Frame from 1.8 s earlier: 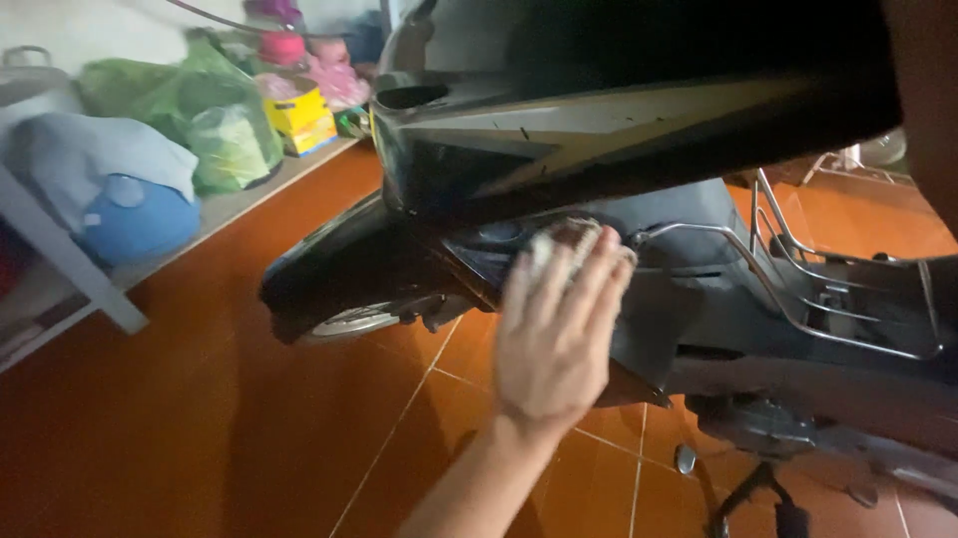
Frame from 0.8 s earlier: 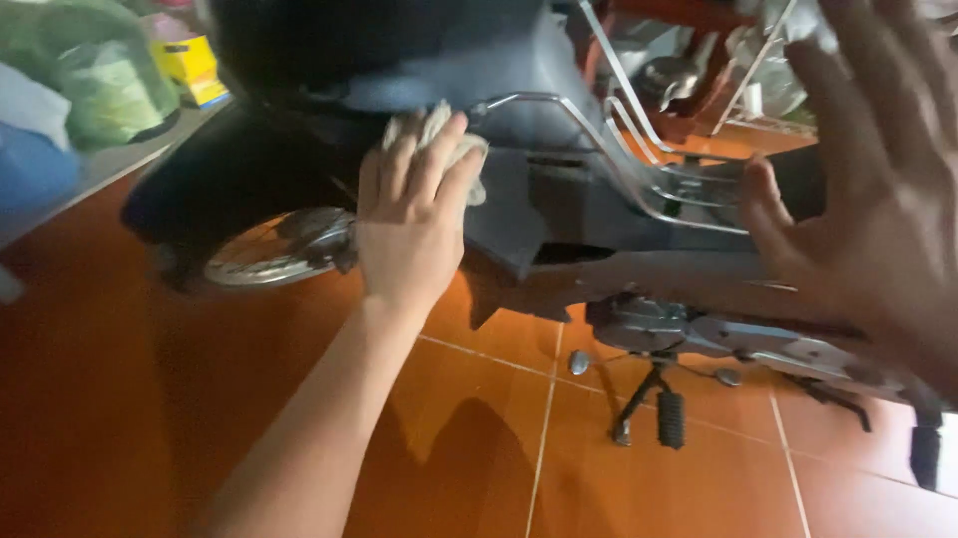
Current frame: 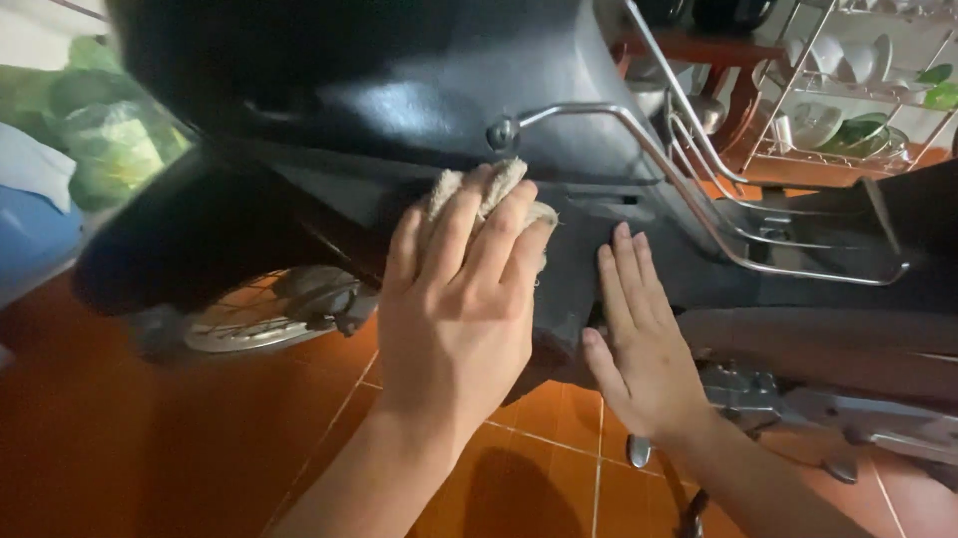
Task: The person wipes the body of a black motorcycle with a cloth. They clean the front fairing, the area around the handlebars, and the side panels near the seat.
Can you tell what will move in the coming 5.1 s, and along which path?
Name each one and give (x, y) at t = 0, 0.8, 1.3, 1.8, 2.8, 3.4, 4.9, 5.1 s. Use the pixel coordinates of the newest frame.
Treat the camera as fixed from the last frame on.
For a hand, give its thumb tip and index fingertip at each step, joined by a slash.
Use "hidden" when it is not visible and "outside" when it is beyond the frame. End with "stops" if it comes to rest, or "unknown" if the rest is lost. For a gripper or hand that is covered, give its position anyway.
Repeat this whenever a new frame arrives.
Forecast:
beige cleaning cloth: (488, 209) (519, 222) (566, 226) (499, 217) (527, 232) (566, 252) (460, 173) (561, 229)
left hand: (527, 238)/(546, 223) (554, 277)/(588, 223) (593, 254)/(606, 183) (508, 244)/(528, 170) (503, 245)/(566, 193) (591, 282)/(611, 223) (484, 212)/(493, 130) (598, 257)/(616, 203)
right hand: (589, 328)/(602, 251) (535, 348)/(597, 248) (555, 355)/(602, 256) (561, 374)/(626, 258) (624, 292)/(695, 133) (634, 264)/(688, 153) (646, 257)/(690, 124) (643, 268)/(698, 128)

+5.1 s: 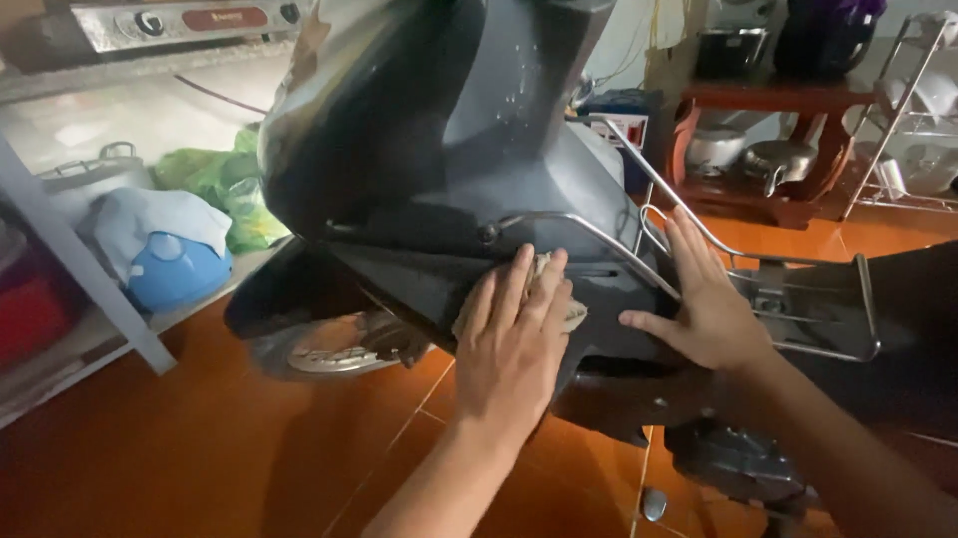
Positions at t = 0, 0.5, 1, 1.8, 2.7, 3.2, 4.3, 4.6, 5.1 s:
beige cleaning cloth: (527, 299) (515, 294) (487, 283) (484, 274) (479, 261) (557, 325) (544, 334) (441, 264) (496, 308)
left hand: (557, 321)/(566, 282) (545, 310)/(537, 244) (491, 304)/(512, 263) (491, 281)/(499, 232) (477, 281)/(507, 232) (530, 332)/(589, 292) (559, 344)/(585, 312) (427, 282)/(453, 233) (485, 310)/(513, 250)

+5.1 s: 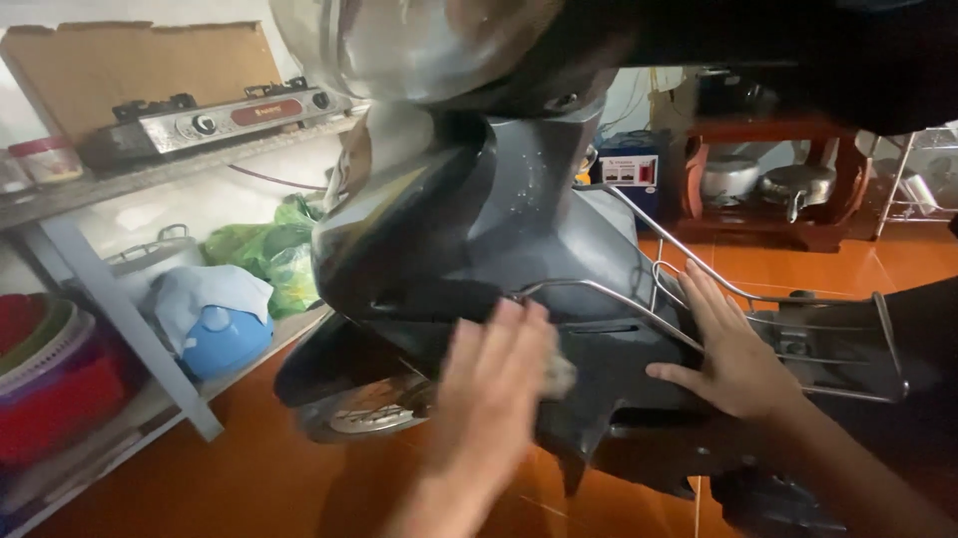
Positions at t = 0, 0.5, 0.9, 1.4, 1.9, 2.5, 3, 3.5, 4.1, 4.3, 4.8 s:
beige cleaning cloth: (527, 365) (599, 406) (494, 338) (472, 340) (548, 383) (532, 381) (572, 384) (532, 370) (511, 366) (588, 404) (537, 373)
left hand: (517, 367)/(538, 312) (621, 415)/(637, 384) (494, 360)/(497, 312) (451, 365)/(482, 310) (549, 341)/(565, 354) (517, 385)/(559, 351) (605, 394)/(611, 360) (533, 326)/(566, 366) (529, 362)/(539, 311) (635, 398)/(634, 376) (566, 383)/(569, 333)

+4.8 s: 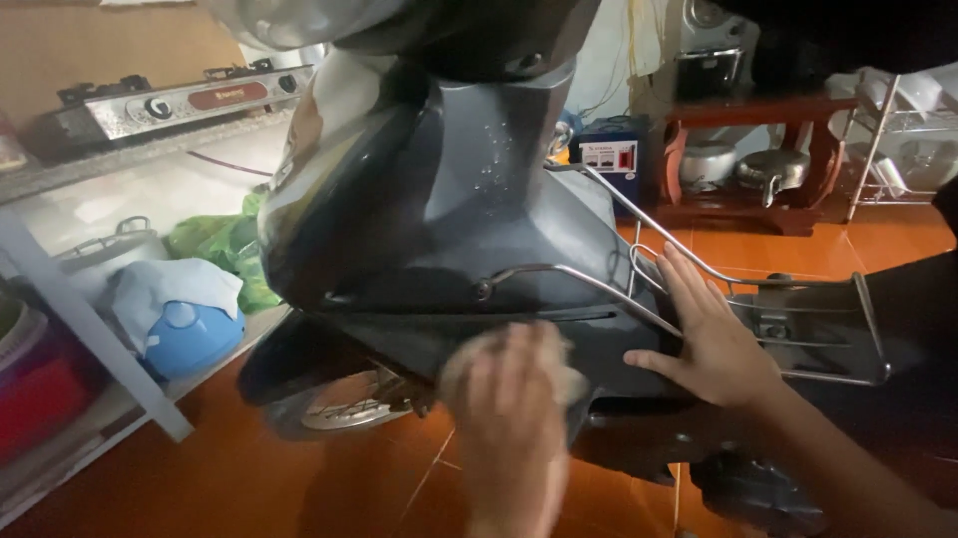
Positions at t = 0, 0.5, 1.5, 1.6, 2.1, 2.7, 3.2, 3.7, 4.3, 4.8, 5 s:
beige cleaning cloth: (512, 371) (427, 334) (469, 348) (417, 327) (450, 339) (467, 345) (458, 351) (459, 201) (436, 336) (519, 330) (475, 336)
left hand: (543, 380)/(544, 328) (444, 353)/(447, 311) (473, 364)/(493, 317) (418, 342)/(437, 298) (448, 349)/(465, 308) (472, 346)/(486, 313) (469, 360)/(486, 328) (507, 212)/(496, 172) (476, 336)/(481, 328) (551, 340)/(559, 314) (488, 359)/(498, 320)
right hand: (629, 361)/(658, 254) (627, 358)/(657, 254) (622, 362)/(654, 255) (620, 363)/(653, 253) (617, 365)/(651, 258) (618, 363)/(650, 257) (617, 367)/(647, 260) (614, 365)/(656, 259) stops

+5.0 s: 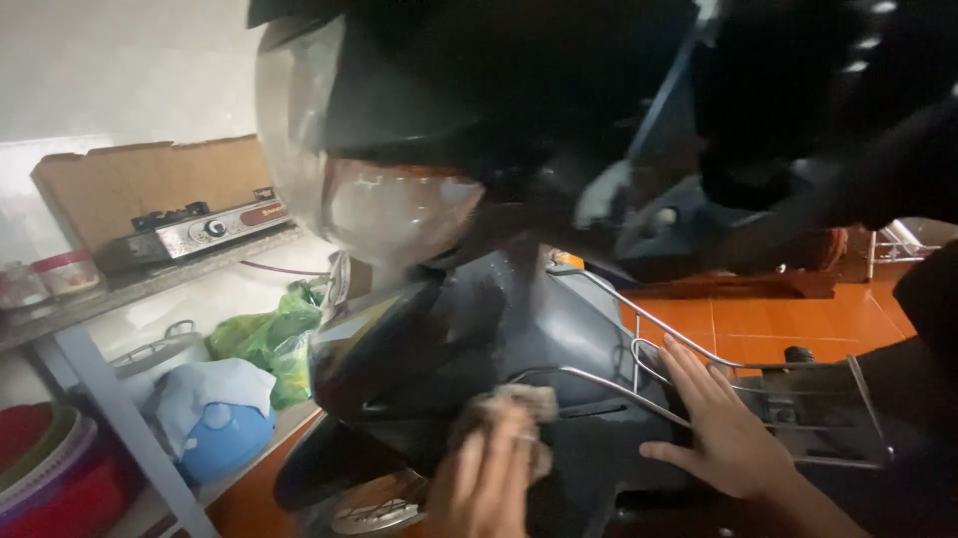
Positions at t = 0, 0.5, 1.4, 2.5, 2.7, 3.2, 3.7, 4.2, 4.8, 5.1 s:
beige cleaning cloth: (506, 430) (475, 412) (524, 445) (560, 464) (455, 430) (523, 447) (565, 476) (558, 482) (540, 458) (470, 438)
left hand: (518, 452)/(525, 414) (507, 423)/(513, 405) (567, 491)/(546, 405) (560, 466)/(570, 457) (441, 447)/(453, 397) (509, 453)/(525, 405) (597, 471)/(595, 423) (561, 459)/(567, 426) (558, 457)/(544, 410) (444, 451)/(477, 410)

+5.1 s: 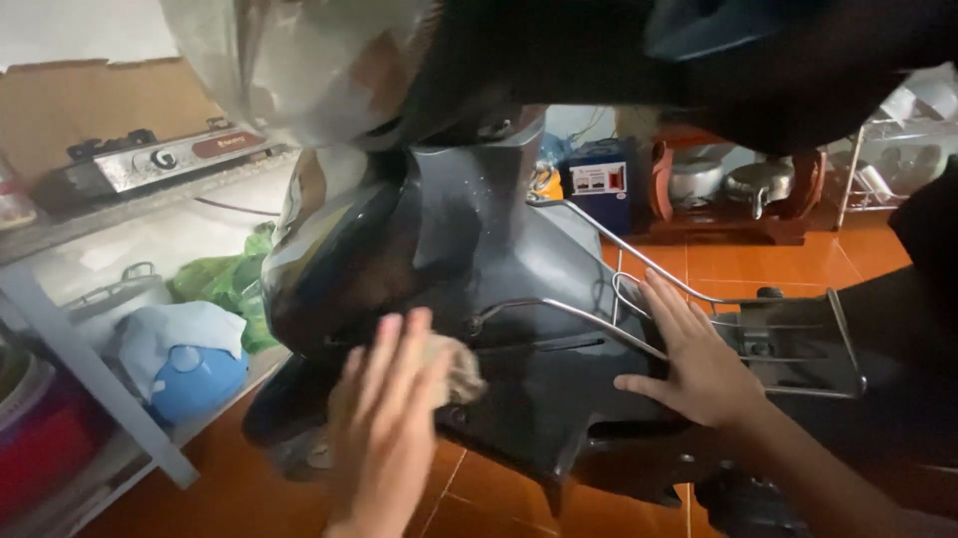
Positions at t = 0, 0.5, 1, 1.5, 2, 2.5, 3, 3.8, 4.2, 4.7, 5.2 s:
beige cleaning cloth: (437, 374) (541, 414) (536, 423) (494, 393) (491, 369) (449, 361) (462, 368) (468, 371) (538, 427) (537, 417) (522, 411)
left hand: (410, 387)/(445, 345) (547, 430)/(569, 372) (579, 419)/(572, 366) (507, 395)/(505, 342) (484, 389)/(498, 338) (434, 390)/(450, 334) (430, 393)/(471, 344) (462, 399)/(482, 355) (532, 443)/(550, 385) (574, 426)/(562, 373) (561, 410)/(537, 354)

